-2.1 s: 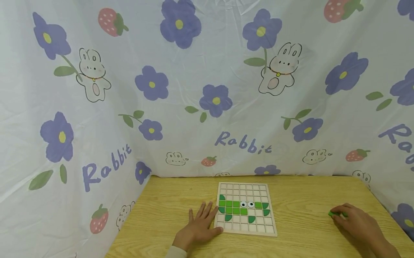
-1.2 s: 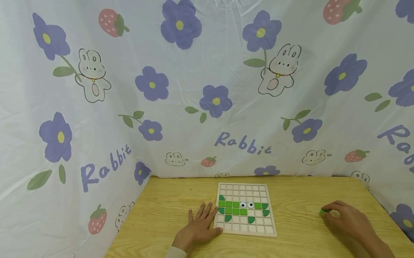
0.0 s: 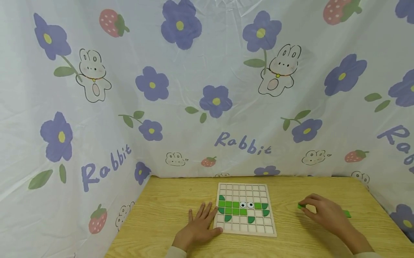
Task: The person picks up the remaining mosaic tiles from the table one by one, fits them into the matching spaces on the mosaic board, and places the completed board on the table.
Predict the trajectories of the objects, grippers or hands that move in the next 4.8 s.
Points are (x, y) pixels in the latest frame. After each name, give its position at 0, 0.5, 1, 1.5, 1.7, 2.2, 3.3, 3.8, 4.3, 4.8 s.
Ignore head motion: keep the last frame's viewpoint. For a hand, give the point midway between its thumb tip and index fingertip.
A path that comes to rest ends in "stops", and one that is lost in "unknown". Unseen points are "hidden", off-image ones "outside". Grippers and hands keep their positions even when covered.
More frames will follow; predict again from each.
light green square mosaic tile: (301, 206) (291, 205) (278, 205) (267, 206) (264, 207) (256, 209) (251, 212) stops
right hand: (292, 207) (282, 205) (270, 205) (260, 207) (257, 207) (249, 210) (244, 212) (245, 212) (253, 209) (276, 202)

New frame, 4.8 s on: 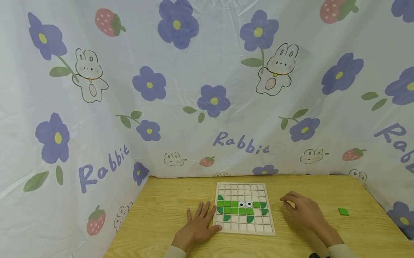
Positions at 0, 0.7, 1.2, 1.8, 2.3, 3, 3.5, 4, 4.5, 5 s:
light green square mosaic tile: (343, 211) hidden hidden (343, 211) (344, 214) (344, 213) (340, 213) (330, 210) (314, 206) (301, 203)
right hand: (274, 201) (310, 203) (324, 203) (335, 209) (334, 214) (335, 214) (331, 212) (319, 209) (305, 206) (291, 203)

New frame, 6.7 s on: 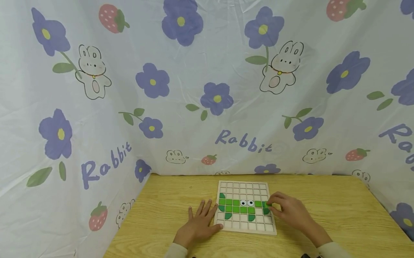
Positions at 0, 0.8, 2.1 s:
light green square mosaic tile: (268, 204) (261, 209) (259, 210)
right hand: (261, 206) (253, 210) (252, 211)

